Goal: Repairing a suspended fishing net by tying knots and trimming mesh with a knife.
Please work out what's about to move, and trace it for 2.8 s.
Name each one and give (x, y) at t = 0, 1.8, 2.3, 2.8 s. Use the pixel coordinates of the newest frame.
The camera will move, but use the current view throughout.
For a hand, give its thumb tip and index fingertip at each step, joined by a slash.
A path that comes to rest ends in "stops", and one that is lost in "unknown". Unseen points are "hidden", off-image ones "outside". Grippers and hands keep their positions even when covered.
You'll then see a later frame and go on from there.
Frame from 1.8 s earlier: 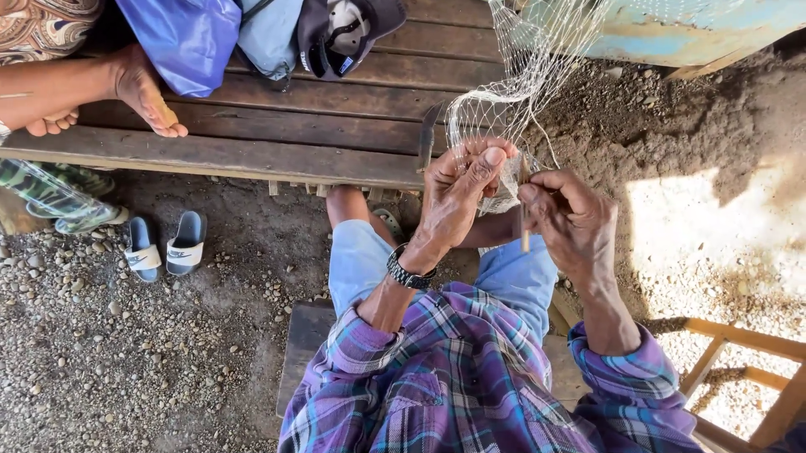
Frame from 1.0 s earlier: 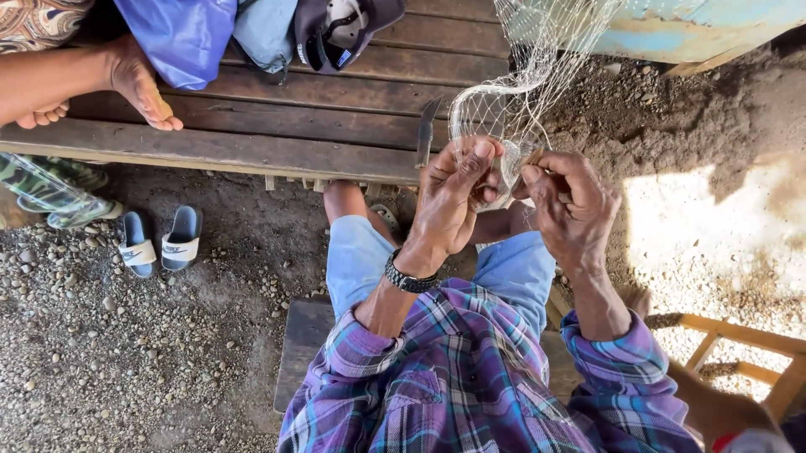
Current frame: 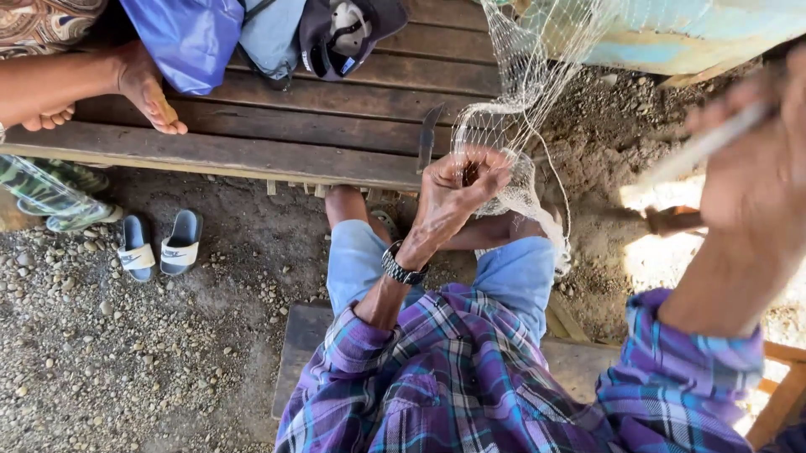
slim netting needle: (712, 141) (658, 52) (647, 36) (661, 51)
right hand: (797, 90)/(782, 68) outside outside outside

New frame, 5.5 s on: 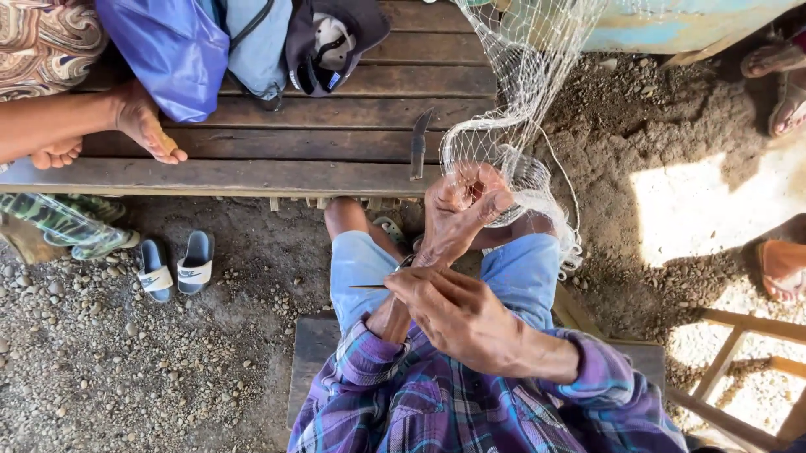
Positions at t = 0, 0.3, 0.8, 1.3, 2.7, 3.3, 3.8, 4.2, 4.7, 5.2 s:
white fishing net: (519, 113) (506, 110) (508, 111) (504, 102) (466, 97) (442, 96) (451, 97) (460, 102) (468, 97) (477, 100)
slim netting needle: (384, 287) (442, 245) (523, 185) (492, 232) (516, 243) (587, 138) (607, 65) (584, 25) (494, 128) (747, 276)
left hand: (505, 192)/(493, 183) (479, 172)/(489, 186) (482, 169)/(495, 179) (487, 176)/(497, 161) (444, 146)/(458, 140) (415, 155)/(433, 144) (426, 160)/(445, 151) (448, 168)/(454, 162) (467, 166)/(468, 157) (474, 170)/(469, 167)
right hand: (414, 300)/(398, 278) (513, 267)/(508, 252) (534, 193)/(531, 187) (492, 255)/(489, 251) (517, 262)/(507, 235) (599, 150)/(601, 140) (527, 85)/(516, 90) (534, 85)/(518, 89) (508, 162)/(481, 173) outside/(792, 264)

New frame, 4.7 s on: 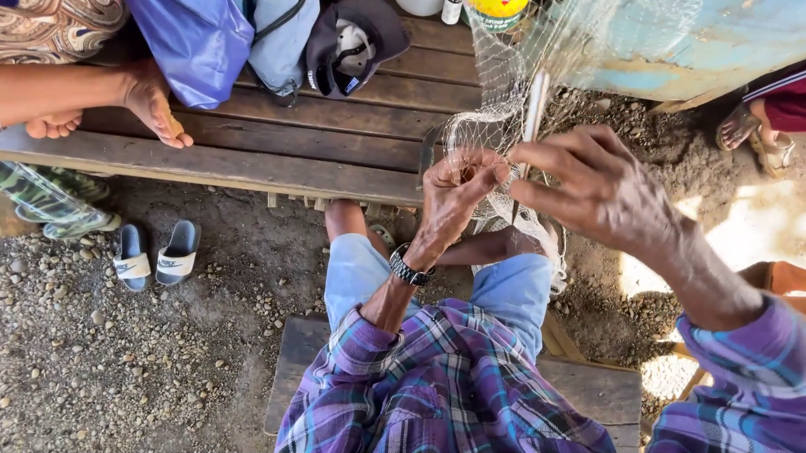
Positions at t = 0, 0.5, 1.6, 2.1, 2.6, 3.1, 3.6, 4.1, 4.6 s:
white fishing net: (506, 107) (516, 110) (532, 128) (530, 123) (525, 110) (534, 111) (535, 105) (548, 118) (546, 124)
slim netting needle: (529, 138) (745, 303) hidden (411, 293) (555, 174) (551, 166) (528, 277) (512, 314) (513, 305)
left hand: (498, 172)/(498, 164) (506, 176)/(500, 173) (516, 195)/(530, 190) (507, 192)/(512, 183) (507, 175)/(503, 179) (518, 167)/(512, 173) (524, 169)/(520, 171) (541, 182)/(533, 192) (528, 190)/(531, 190)
right hand: (536, 172)/(513, 179) outside/(786, 294) (527, 338)/(512, 318) (425, 321)/(396, 290) (575, 163)/(576, 160) (553, 168)/(554, 157) (534, 285)/(546, 276) (523, 302)/(507, 292) (515, 308)/(509, 284)

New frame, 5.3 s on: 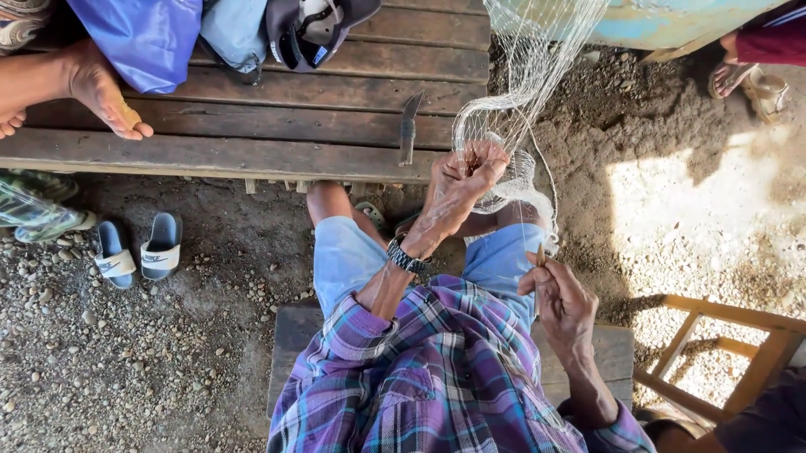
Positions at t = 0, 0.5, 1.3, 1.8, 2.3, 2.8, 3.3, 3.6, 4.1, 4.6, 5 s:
white fishing net: (523, 96) (527, 93) (507, 93) (512, 82) (513, 82) (511, 82) (520, 85) (521, 81) (509, 82) (490, 91) (484, 77)
slim netting needle: (539, 271) (549, 271) (364, 260) (569, 129) (530, 135) (526, 134) (516, 147) (509, 217) hidden hidden hidden
left hand: (513, 166)/(507, 148) (472, 158)/(505, 146) (505, 180)/(498, 154) (495, 158)/(496, 156) (502, 155)/(496, 157) (501, 156)/(495, 158) (511, 160)/(507, 161) (508, 151)/(488, 144) (503, 153)/(490, 161) (491, 145)/(494, 129) (468, 126)/(479, 126)
right hand: (538, 276)/(528, 262) (555, 290)/(552, 274) (389, 285)/(367, 263) (601, 103)/(599, 101) (547, 127)/(548, 118) (547, 126)/(541, 117) (519, 158)/(519, 140) (499, 257)/(495, 271) (583, 355)/(578, 343) (591, 264)/(549, 254) (557, 147)/(544, 116)

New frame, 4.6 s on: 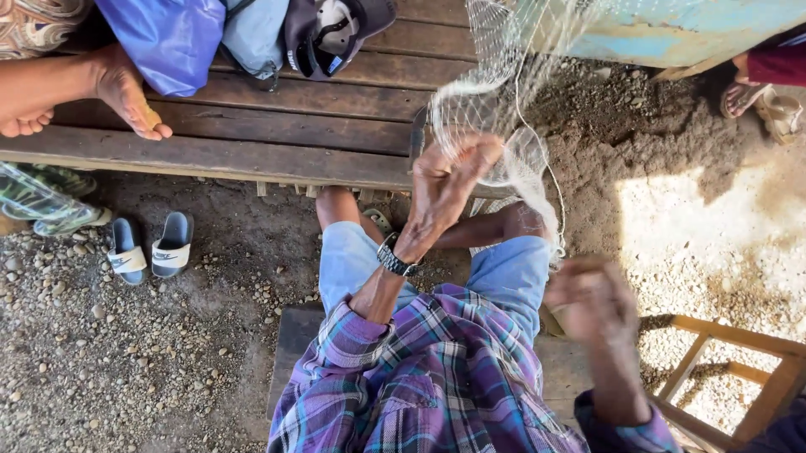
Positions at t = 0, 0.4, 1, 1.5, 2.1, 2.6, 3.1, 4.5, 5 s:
white fishing net: (497, 101) (491, 88) (507, 119) (509, 131) (532, 133) (528, 140) (496, 136) (412, 87) (426, 51)
slim netting needle: hidden hidden (579, 178) (554, 216) (557, 229) (574, 247) (571, 235) (538, 159) (446, 104)
left hand: (497, 152)/(500, 137) (475, 133)/(486, 134) (478, 182)/(491, 168) (461, 169)/(467, 171) (508, 198)/(516, 168) (531, 201)/(515, 174) (488, 178)/(495, 178) (426, 134)/(425, 128) (429, 114)/(425, 109)
right hand: (594, 273)/(553, 262) (561, 156)/(550, 126) (550, 187)/(536, 183) (520, 216)/(521, 217) (522, 226)/(525, 226) (538, 233)/(540, 229) (551, 219)/(553, 220) (547, 125)/(525, 126) (453, 113)/(445, 107)

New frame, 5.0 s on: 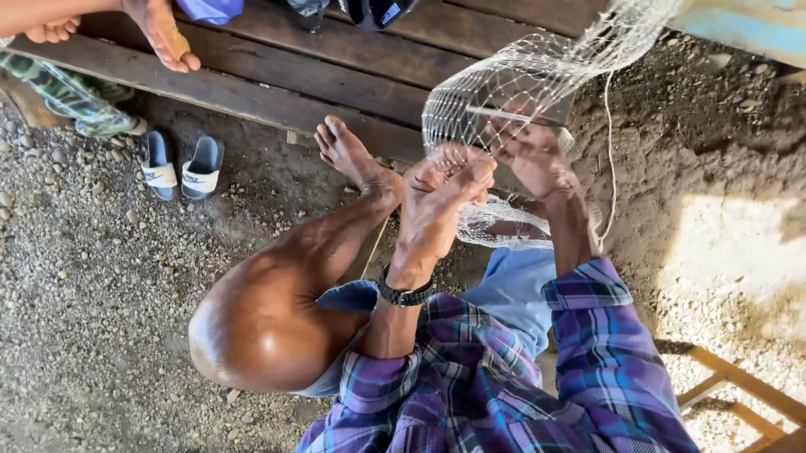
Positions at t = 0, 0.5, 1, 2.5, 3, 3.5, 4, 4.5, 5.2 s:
white fishing net: (504, 86) (515, 99) (535, 126) (596, 175) (597, 181) (591, 180) (590, 180) stops
dark-handled knife: hidden hidden (569, 239) (643, 281) (639, 299) (631, 297) (625, 294) (639, 296) (632, 295)
left hand: (485, 170)/(482, 154) (493, 187)/(494, 161) (513, 202)/(512, 198) (551, 238)/(563, 235) (566, 251)/(561, 255) (536, 245)/(544, 222) (541, 235)/(545, 213) (540, 231)/(541, 226) (537, 235)/(542, 228)
right hand: (519, 132)/(511, 118) (508, 159)/(504, 147) (575, 234)/(559, 231) (607, 271)/(608, 261) (596, 275)/(602, 272) (591, 275)/(592, 277) (579, 276)/(581, 275) (595, 274)/(597, 274) (584, 282)/(590, 280)

